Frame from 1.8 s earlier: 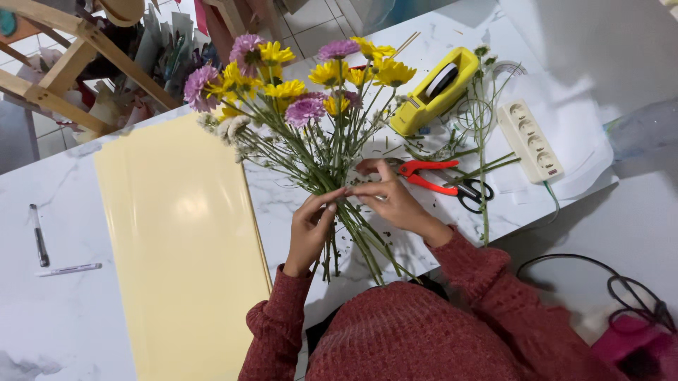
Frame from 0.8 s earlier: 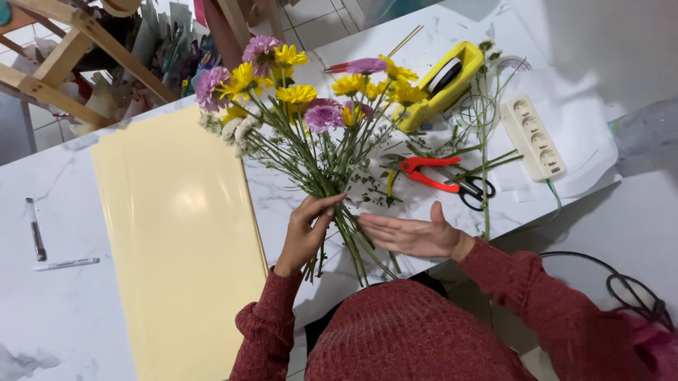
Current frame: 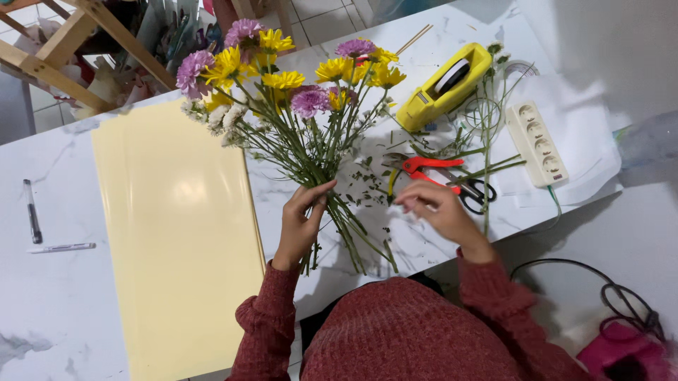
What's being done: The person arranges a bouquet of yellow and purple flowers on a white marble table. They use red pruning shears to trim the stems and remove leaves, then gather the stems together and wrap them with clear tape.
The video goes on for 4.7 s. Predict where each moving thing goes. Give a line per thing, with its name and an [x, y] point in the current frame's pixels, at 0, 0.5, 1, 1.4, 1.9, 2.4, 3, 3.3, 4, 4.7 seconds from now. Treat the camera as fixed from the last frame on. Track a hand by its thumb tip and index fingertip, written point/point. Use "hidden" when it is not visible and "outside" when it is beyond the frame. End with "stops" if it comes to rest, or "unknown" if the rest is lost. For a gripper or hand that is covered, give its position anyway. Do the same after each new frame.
bouquet of yellow and purple flowers: [304, 135] [318, 136] [330, 129] [334, 124] [343, 124] [334, 134] [337, 133] [344, 131] [345, 130] [337, 137]
left hand: [321, 199]/[332, 181] [341, 203]/[351, 184] [349, 200]/[359, 180] [353, 195]/[364, 174] [351, 199]/[355, 166] [350, 207]/[340, 147] [342, 204]/[324, 152] [330, 205]/[309, 150] [359, 200]/[349, 155] [371, 218]/[374, 176]
right hand: [406, 203]/[398, 204] [354, 218]/[353, 192] [352, 196]/[349, 187] [353, 189]/[356, 181] [350, 199]/[347, 181] [352, 202]/[349, 186] [356, 201]/[352, 183] [363, 198]/[359, 181] [354, 199]/[349, 192] [365, 195]/[361, 193]

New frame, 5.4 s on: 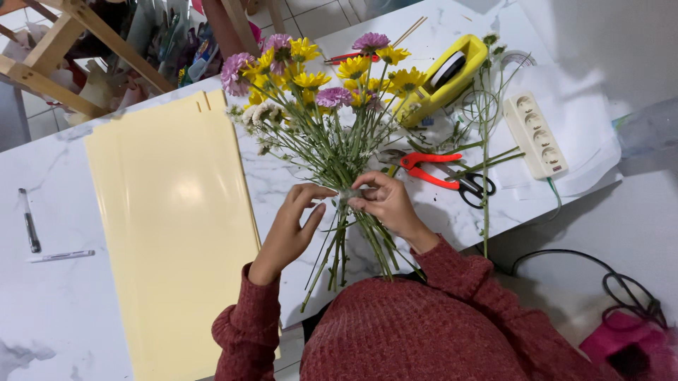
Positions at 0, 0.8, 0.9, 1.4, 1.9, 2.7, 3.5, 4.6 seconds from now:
bouquet of yellow and purple flowers: [331, 132] [321, 131] [321, 129] [320, 128] [315, 132] [295, 131] stops
left hand: [322, 205]/[335, 191] [339, 205]/[328, 185] [337, 206]/[315, 188] [341, 203]/[329, 199] [347, 205]/[354, 192] [329, 208]/[335, 186] [330, 213]/[338, 191] [332, 218]/[341, 196]
right hand: [349, 203]/[352, 184] [347, 206]/[364, 204] [348, 205]/[366, 204] [347, 204]/[366, 197] [345, 202]/[359, 192] [369, 194]/[371, 166] [379, 180]/[382, 157] [370, 192]/[372, 163]

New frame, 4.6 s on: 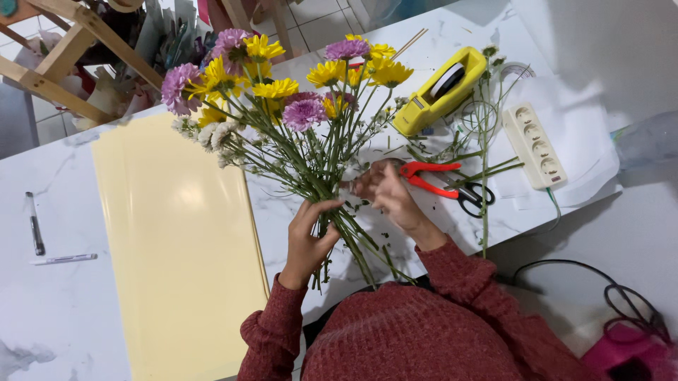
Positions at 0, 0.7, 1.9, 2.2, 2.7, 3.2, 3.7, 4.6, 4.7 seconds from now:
bouquet of yellow and purple flowers: [299, 141] [296, 140] [296, 135] [307, 134] [317, 133] [333, 126] [340, 122] [338, 128] [341, 128]
left hand: [331, 224]/[340, 202] [325, 222]/[335, 200] [324, 221]/[334, 197] [334, 219]/[343, 191] [341, 215]/[348, 185] [350, 213]/[350, 173] [353, 212]/[335, 172] [340, 207]/[329, 171] [338, 206]/[331, 172]
right hand: [369, 199]/[371, 170] [393, 196]/[399, 172] [388, 191]/[381, 185] [360, 213]/[357, 194] [357, 209]/[362, 186] [351, 204]/[347, 192] [347, 199]/[346, 188] [365, 204]/[362, 192] [365, 205]/[362, 193]

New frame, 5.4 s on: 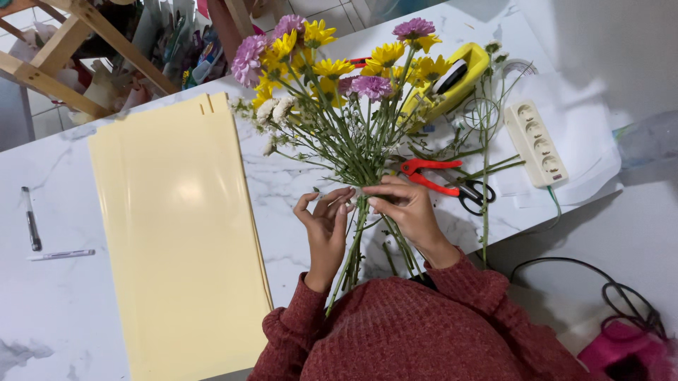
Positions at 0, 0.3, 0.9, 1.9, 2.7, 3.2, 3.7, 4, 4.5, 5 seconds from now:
bouquet of yellow and purple flowers: [350, 127] [351, 126] [333, 132] [322, 128] [300, 136] [305, 139] [314, 135] [321, 136] [332, 132] [333, 132]
strip of clear tape: [357, 196] [362, 194] hidden [351, 196] [340, 191] [352, 180] [353, 185] [354, 188] [355, 193] [356, 195]
left hand: [343, 207]/[321, 194] [336, 214]/[308, 194] [361, 228]/[357, 187] [341, 220]/[350, 200] [332, 219]/[328, 188] [328, 215]/[331, 188] [335, 211]/[337, 182] [339, 214]/[348, 188] [328, 211]/[319, 182] [337, 204]/[319, 182]
right hand: [369, 201]/[368, 187] [371, 200]/[370, 185] [356, 202]/[364, 176] [347, 203]/[369, 180] [346, 190]/[349, 188] [356, 183]/[362, 160] [345, 206]/[353, 190] [349, 209]/[356, 188] [361, 200]/[374, 180] [366, 203]/[379, 183]

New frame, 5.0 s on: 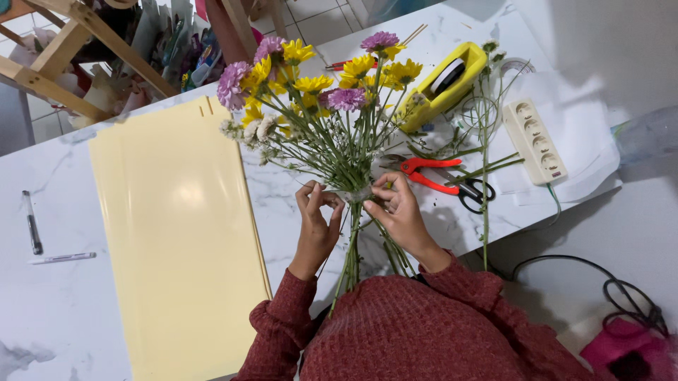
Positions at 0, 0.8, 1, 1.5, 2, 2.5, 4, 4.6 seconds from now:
bouquet of yellow and purple flowers: [334, 132] [339, 135] [329, 134] [330, 133] [341, 130] [337, 138] [320, 136] [322, 137]
left hand: [339, 204]/[320, 182] [346, 209]/[295, 181] [353, 205]/[301, 179] [363, 220]/[375, 218] [363, 225]/[361, 195] [345, 222]/[354, 188] [352, 202]/[349, 184] [354, 202]/[345, 181]
right hand: [367, 202]/[380, 183] [364, 203]/[379, 185] [362, 206]/[377, 188] [359, 208]/[375, 187] [369, 194]/[383, 174] [358, 197]/[364, 174] [354, 196]/[349, 177] [353, 199]/[344, 176]

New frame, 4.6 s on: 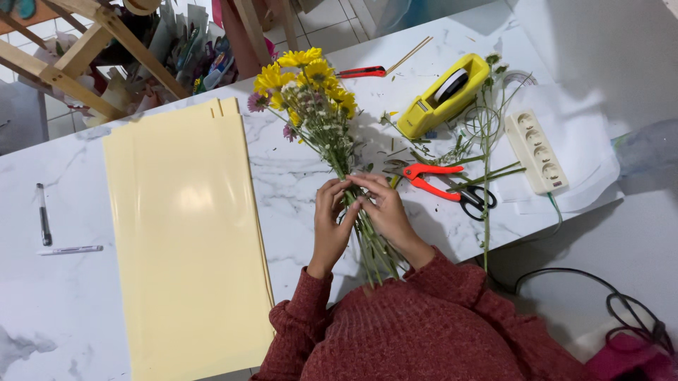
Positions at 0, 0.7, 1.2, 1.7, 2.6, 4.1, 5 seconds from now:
bouquet of yellow and purple flowers: [328, 138] [323, 149] [330, 135] [333, 140] [336, 129] [356, 128] [356, 128]
strip of clear tape: hidden hidden hidden hidden [359, 154] [380, 147] [380, 147]
short cut green stem piece: hidden [397, 243] [397, 243] [397, 243] [397, 243] [397, 243] [465, 208]
left hand: [357, 201]/[349, 181] [346, 208]/[346, 177] [351, 187]/[351, 154] [346, 193]/[349, 161] [355, 188]/[351, 165] [359, 192]/[358, 174] [404, 188]/[397, 163]
right hand: [356, 199]/[348, 176] [356, 201]/[349, 174] [362, 180]/[352, 161] [367, 197]/[359, 167] [392, 172]/[380, 153] [358, 267]/[354, 247] [464, 192]/[462, 187]

